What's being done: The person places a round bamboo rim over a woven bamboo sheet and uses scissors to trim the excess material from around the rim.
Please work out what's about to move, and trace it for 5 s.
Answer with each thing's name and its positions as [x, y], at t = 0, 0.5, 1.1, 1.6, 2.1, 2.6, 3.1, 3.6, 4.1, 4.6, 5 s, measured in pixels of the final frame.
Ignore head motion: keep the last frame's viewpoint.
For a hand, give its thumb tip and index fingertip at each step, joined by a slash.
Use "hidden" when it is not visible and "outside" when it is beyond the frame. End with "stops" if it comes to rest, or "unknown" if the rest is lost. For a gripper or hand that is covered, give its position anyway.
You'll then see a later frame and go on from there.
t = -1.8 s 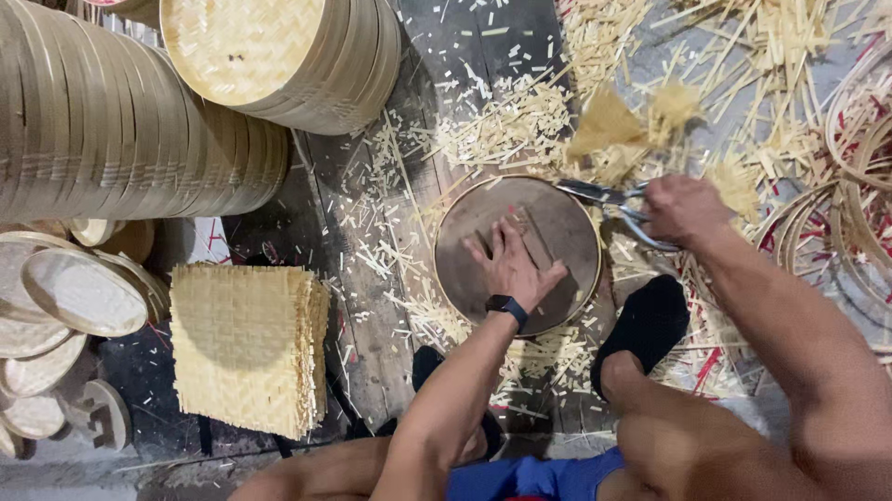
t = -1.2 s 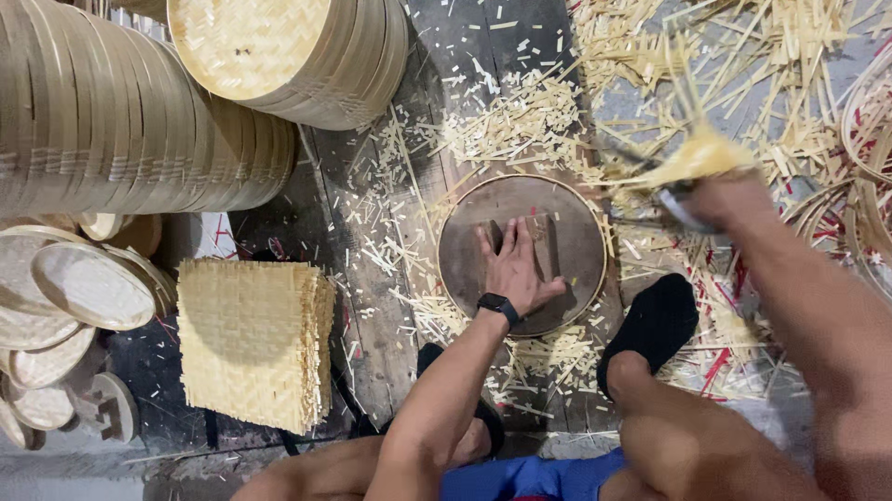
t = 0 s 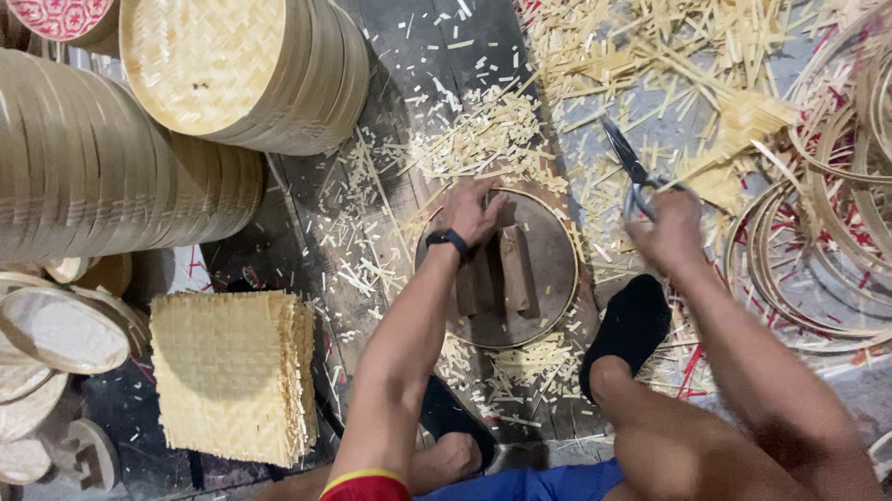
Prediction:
round wooden mold with two handles: [499, 267] [499, 272] [499, 267] [500, 269] [507, 258] [510, 228] [499, 217] [551, 207] [616, 265] [520, 231] [519, 226]
round woven bamboo tray: [499, 267] [498, 272] [499, 267] [501, 269] [508, 256] [510, 227] [500, 215] [543, 187] [421, 190] [494, 214] [500, 221]
left hand: [505, 197]/[492, 179] [534, 195]/[520, 188] [433, 231]/[426, 231] [426, 252]/[417, 258] [431, 276]/[429, 291] [475, 295]/[466, 300] [454, 270]/[449, 276] [495, 245]/[489, 207] [327, 200]/[351, 226] [390, 188]/[392, 194] [602, 242]/[576, 203]
right hand: [626, 230]/[644, 215] [570, 254]/[580, 257] [570, 263]/[582, 257] [573, 263]/[584, 257] [580, 250]/[588, 244] [587, 243]/[594, 246] [561, 231]/[578, 210] [552, 233]/[549, 221] [654, 251]/[615, 237] [604, 256]/[593, 264] [610, 274]/[615, 280]

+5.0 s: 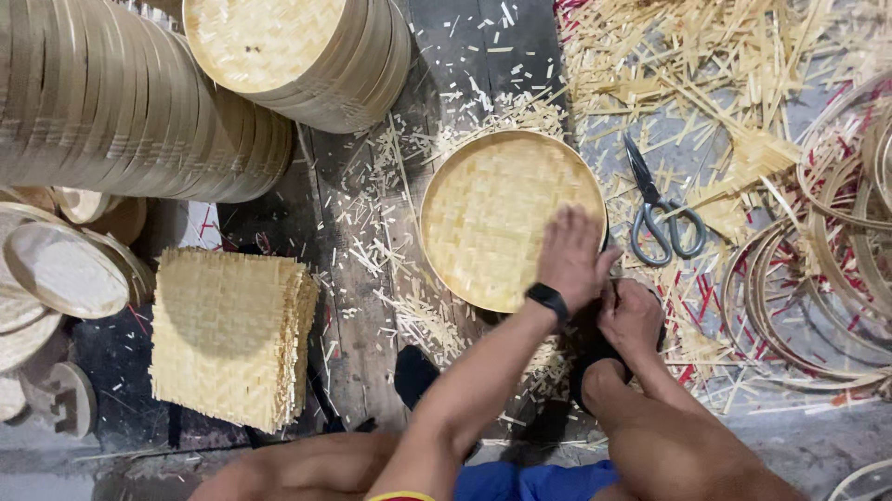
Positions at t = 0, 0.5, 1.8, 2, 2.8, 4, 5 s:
round wooden mold with two handles: [518, 229] [500, 223] stops
round woven bamboo tray: [511, 221] [512, 144] outside outside outside stops
square woven bamboo sheet: [223, 337] [223, 337] [223, 337] [223, 337] [223, 337] [223, 337] [222, 316]
left hand: [605, 251]/[585, 212] [461, 229]/[479, 214] [290, 73]/[305, 45] [294, 73]/[306, 55] [302, 323]/[256, 294] [324, 305]/[285, 288] [307, 326]/[280, 311]
right hand: [608, 284]/[612, 290] [609, 280]/[617, 292] [610, 270]/[615, 273] [610, 270]/[616, 274] [618, 265]/[623, 271] unknown

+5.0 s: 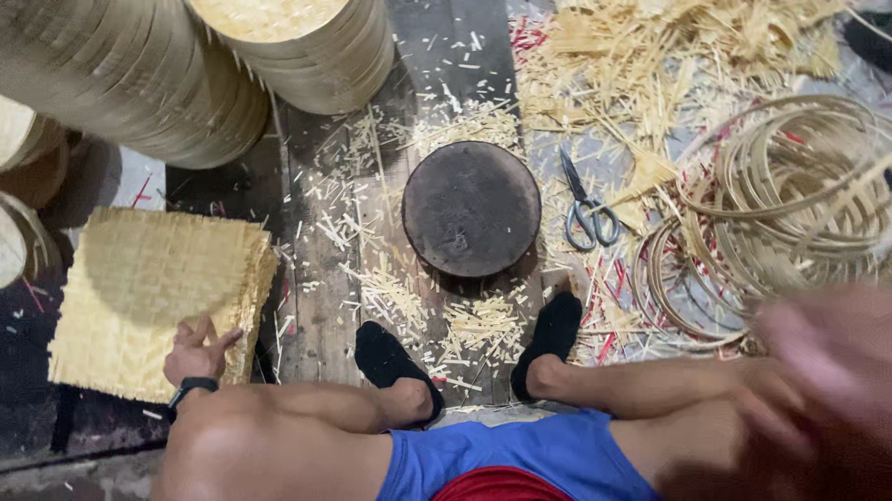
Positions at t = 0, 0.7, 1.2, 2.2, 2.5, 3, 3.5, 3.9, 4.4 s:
square woven bamboo sheet: [156, 302] [115, 221] [464, 211] [507, 194] [487, 195] [454, 207] [467, 214] stops
left hand: [242, 331]/[208, 317] [142, 295]/[133, 291] [457, 291]/[459, 280] [495, 258]/[496, 258] [438, 231]/[432, 233] [400, 235]/[362, 216] [484, 289]/[465, 230] [484, 289]/[464, 229] [481, 256]/[461, 215]
right hand: [591, 341]/[595, 287] [525, 193]/[526, 199] [536, 220]/[543, 222] [471, 259]/[474, 222] [466, 258]/[469, 219] [458, 253]/[457, 215] [624, 193]/[628, 185] [854, 209]/[887, 210] outside

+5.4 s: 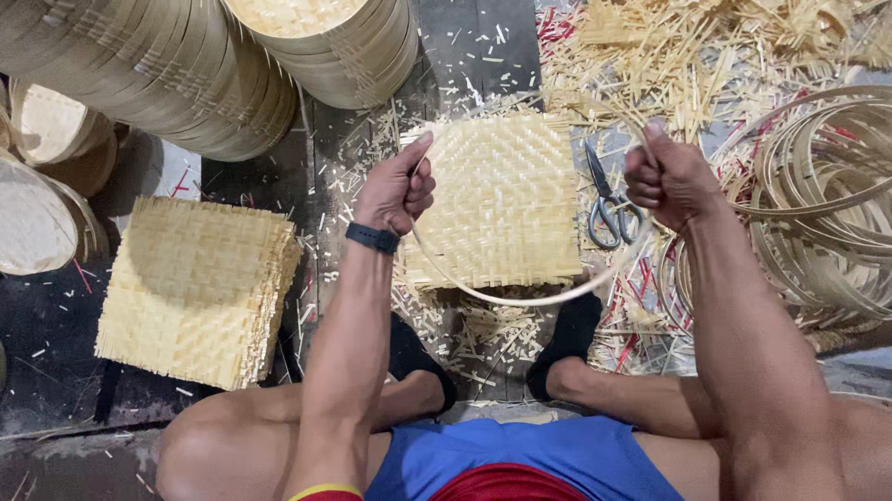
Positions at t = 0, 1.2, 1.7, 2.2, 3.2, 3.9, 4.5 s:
round bamboo rim: [527, 202] [520, 196] [510, 170] [513, 192] [505, 197] [484, 212] [486, 214]
left hand: [425, 133]/[422, 167] [399, 182]/[425, 199] [400, 190]/[412, 208] [395, 185]/[402, 207] [393, 204]/[402, 223] [412, 226]/[406, 221] [414, 231]/[406, 227]
right hand: [652, 123]/[631, 168] [630, 148]/[618, 180] [626, 150]/[607, 179] [628, 147]/[617, 185] [613, 167]/[599, 194] [555, 206]/[561, 196] [557, 209]/[564, 201]

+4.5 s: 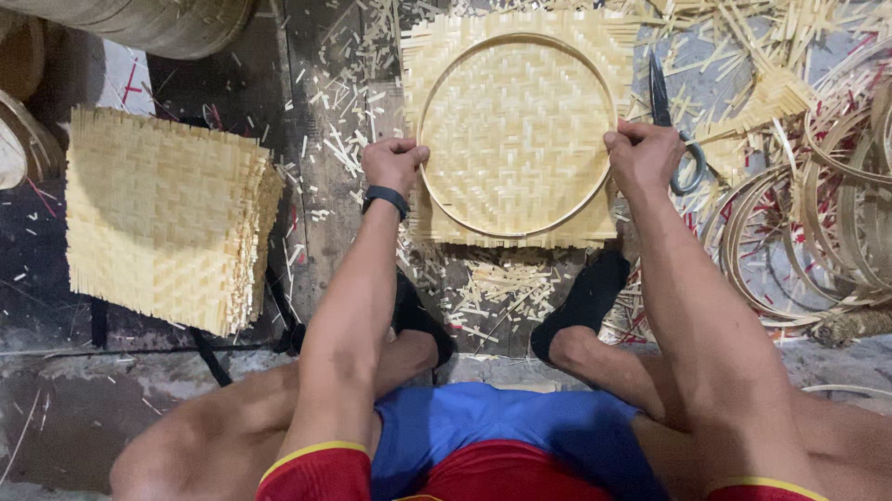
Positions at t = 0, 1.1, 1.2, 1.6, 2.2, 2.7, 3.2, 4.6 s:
square woven bamboo sheet: [517, 131] [517, 131] [517, 131] [521, 130] [518, 135] [515, 139] [512, 140] [512, 150]
round bamboo rim: [517, 135] [513, 145] [515, 148] [521, 152] [516, 159] [514, 159] stops
left hand: [425, 152]/[415, 145] [421, 157]/[414, 153] [425, 156]/[417, 151] [516, 50]/[511, 32] [510, 52]/[506, 46] [508, 51]/[506, 51] [516, 47]/[510, 57] [480, 25]/[469, 10]
right hand: [612, 136]/[624, 124] [607, 144]/[615, 136] [604, 144]/[613, 131] [489, 247]/[487, 184] [497, 231]/[482, 191] [469, 228]/[477, 186] [537, 64]/[541, 48] [484, 12]/[483, 34]

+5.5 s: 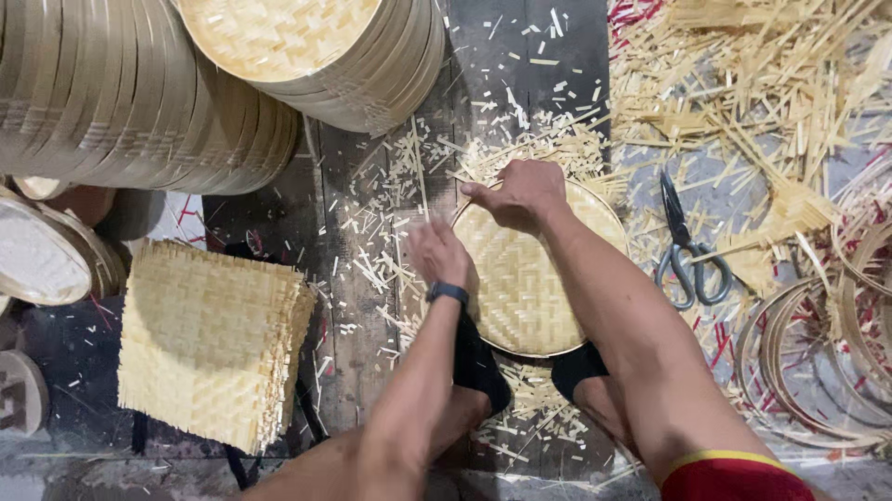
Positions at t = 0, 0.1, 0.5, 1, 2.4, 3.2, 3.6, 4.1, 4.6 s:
metal scissors: [684, 244] [684, 244] [684, 244] [684, 244] [684, 244] [669, 227] [668, 275] [703, 263] [662, 307]
round wooden mold with two handles: hidden hidden hidden hidden [551, 260] [526, 261] [524, 266] [528, 286] [530, 278]
square woven bamboo sheet: [538, 264] [541, 259] [546, 266] [533, 225] [550, 258] [525, 260] [522, 269] [527, 288] [529, 280]
round bamboo rim: [539, 266] [542, 262] [547, 267] [533, 228] [550, 258] [525, 260] [523, 264] [527, 284] [529, 277]
left hand: [438, 211]/[444, 228] [444, 214]/[449, 234] [450, 210]/[462, 236] [424, 225]/[426, 230] [446, 228]/[456, 223] [563, 269]/[491, 224] [556, 291]/[495, 223] [546, 324]/[530, 240] [564, 300]/[515, 228]
right hand: [461, 190]/[514, 207] [459, 194]/[516, 208] [465, 200]/[521, 204] [827, 191]/[870, 177] [659, 244]/[636, 244] [666, 276]/[688, 249] [659, 308]/[666, 297] [628, 278]/[631, 289] [640, 322]/[666, 323]

